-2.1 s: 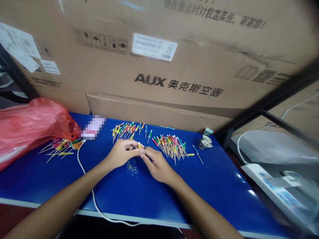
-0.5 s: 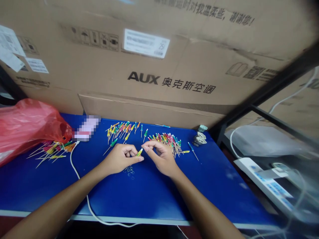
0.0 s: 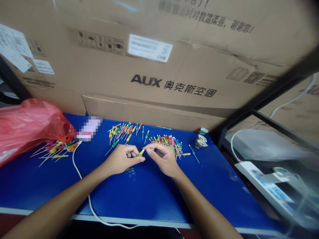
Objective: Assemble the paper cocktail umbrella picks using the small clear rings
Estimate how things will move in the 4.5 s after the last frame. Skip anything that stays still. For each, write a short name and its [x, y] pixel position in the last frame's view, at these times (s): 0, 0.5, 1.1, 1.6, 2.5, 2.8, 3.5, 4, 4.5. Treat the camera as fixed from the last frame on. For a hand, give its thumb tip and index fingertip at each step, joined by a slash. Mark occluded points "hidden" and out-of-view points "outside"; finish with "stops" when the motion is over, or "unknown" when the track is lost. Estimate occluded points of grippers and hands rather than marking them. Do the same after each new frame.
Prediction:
yellow paper cocktail umbrella: [142, 153] [141, 155] [145, 150] [145, 145] [142, 147] [136, 142] [144, 150] stops
left hand: [144, 159]/[138, 160] [143, 159]/[139, 160] [145, 158]/[146, 159] [143, 155]/[141, 157] [141, 149]/[142, 147] [135, 142]/[136, 140] [142, 153]/[142, 150] stops
right hand: [148, 150]/[144, 149] [144, 153]/[143, 150] [147, 146]/[146, 145] [143, 151]/[141, 151] [137, 158]/[140, 160] [135, 162]/[133, 161] [147, 148]/[145, 145] [146, 150]/[142, 147] [147, 147]/[142, 143]

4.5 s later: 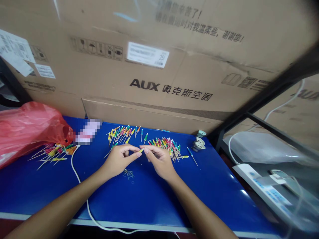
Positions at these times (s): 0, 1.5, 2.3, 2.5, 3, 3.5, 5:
yellow paper cocktail umbrella: [141, 151] [144, 145] hidden hidden hidden hidden hidden
yellow paper cocktail umbrella: [128, 141] [128, 141] [128, 141] [130, 142] [137, 137] [146, 147] [143, 145]
left hand: [140, 153]/[140, 151] [141, 156]/[141, 156] [124, 148]/[120, 149] [123, 147]/[120, 150] [130, 144]/[128, 149] [142, 157]/[143, 157] [139, 153]/[140, 154]
right hand: [145, 150]/[141, 146] [142, 151]/[137, 149] [164, 145]/[163, 144] [164, 143]/[162, 143] [158, 142]/[156, 144] [145, 150]/[145, 155] [151, 149]/[151, 155]

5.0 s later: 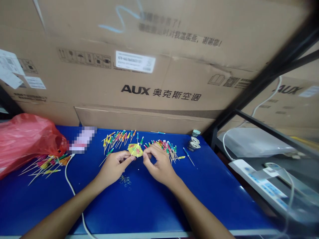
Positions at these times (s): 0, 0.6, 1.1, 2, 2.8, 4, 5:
yellow paper cocktail umbrella: [136, 150] [136, 151] [131, 144] [139, 156] [140, 151] [127, 152] [121, 147]
left hand: [134, 158]/[135, 159] [133, 157]/[135, 159] [132, 153]/[135, 156] [135, 161]/[132, 170] [134, 156]/[136, 156] [126, 147]/[127, 147] [126, 147]/[121, 154]
right hand: [145, 153]/[145, 159] [146, 153]/[145, 158] [137, 158]/[132, 152] [139, 157]/[137, 156] [141, 154]/[139, 156] [132, 160]/[130, 164] [133, 175]/[124, 175]

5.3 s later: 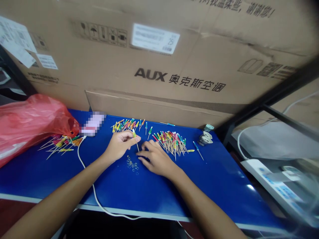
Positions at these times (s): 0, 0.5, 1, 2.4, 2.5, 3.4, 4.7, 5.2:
yellow paper cocktail umbrella: [135, 136] [137, 139] [146, 150] [147, 148] [149, 146] [150, 141] [161, 135] hidden
left hand: [139, 138]/[133, 144] [141, 141]/[137, 145] [149, 155]/[145, 158] [149, 153]/[150, 154] [149, 152]/[150, 156] [147, 151]/[144, 154] [146, 150]/[147, 145] [142, 147]/[144, 144]
right hand: [141, 158]/[137, 155] [146, 147]/[144, 149] [153, 144]/[151, 145] [151, 144]/[150, 143] [152, 141]/[152, 141] [147, 144]/[146, 147] [158, 136]/[154, 136] [165, 137]/[164, 138]

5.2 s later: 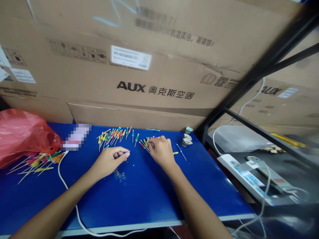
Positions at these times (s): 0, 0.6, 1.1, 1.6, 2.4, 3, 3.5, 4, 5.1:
blue paper cocktail umbrella: [133, 134] [133, 134] [133, 134] [121, 138] [132, 143] stops
left hand: [127, 154]/[130, 151] [129, 155]/[131, 154] [130, 157]/[133, 158] [122, 142]/[125, 142] [130, 154]/[131, 154] [131, 155]/[131, 155] [131, 155]/[131, 155] [131, 155]/[131, 156] [130, 153]/[132, 154]
right hand: [150, 142]/[149, 144] [137, 148]/[136, 143] [127, 146]/[132, 146] [127, 151]/[124, 145] [132, 148]/[131, 150] [135, 149]/[133, 153] stops

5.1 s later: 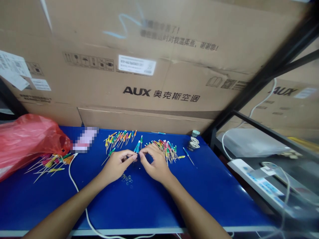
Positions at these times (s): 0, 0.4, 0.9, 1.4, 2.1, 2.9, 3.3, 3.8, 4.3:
blue paper cocktail umbrella: [137, 148] [138, 148] [137, 147] [137, 147] [136, 147] [137, 157] [139, 156] [139, 149] [132, 156]
left hand: [136, 156]/[138, 157] [136, 156]/[137, 157] [134, 154]/[136, 157] [133, 152]/[134, 156] [134, 154]/[137, 156] [134, 161]/[131, 170] [133, 160]/[133, 166] [137, 157]/[140, 161] [131, 149]/[133, 147]
right hand: [141, 153]/[140, 157] [142, 153]/[142, 157] [142, 152]/[141, 153] [143, 152]/[143, 156] [145, 150]/[145, 154] [138, 158]/[134, 159] [139, 157]/[136, 157] [138, 155]/[135, 155] [133, 158]/[130, 158]

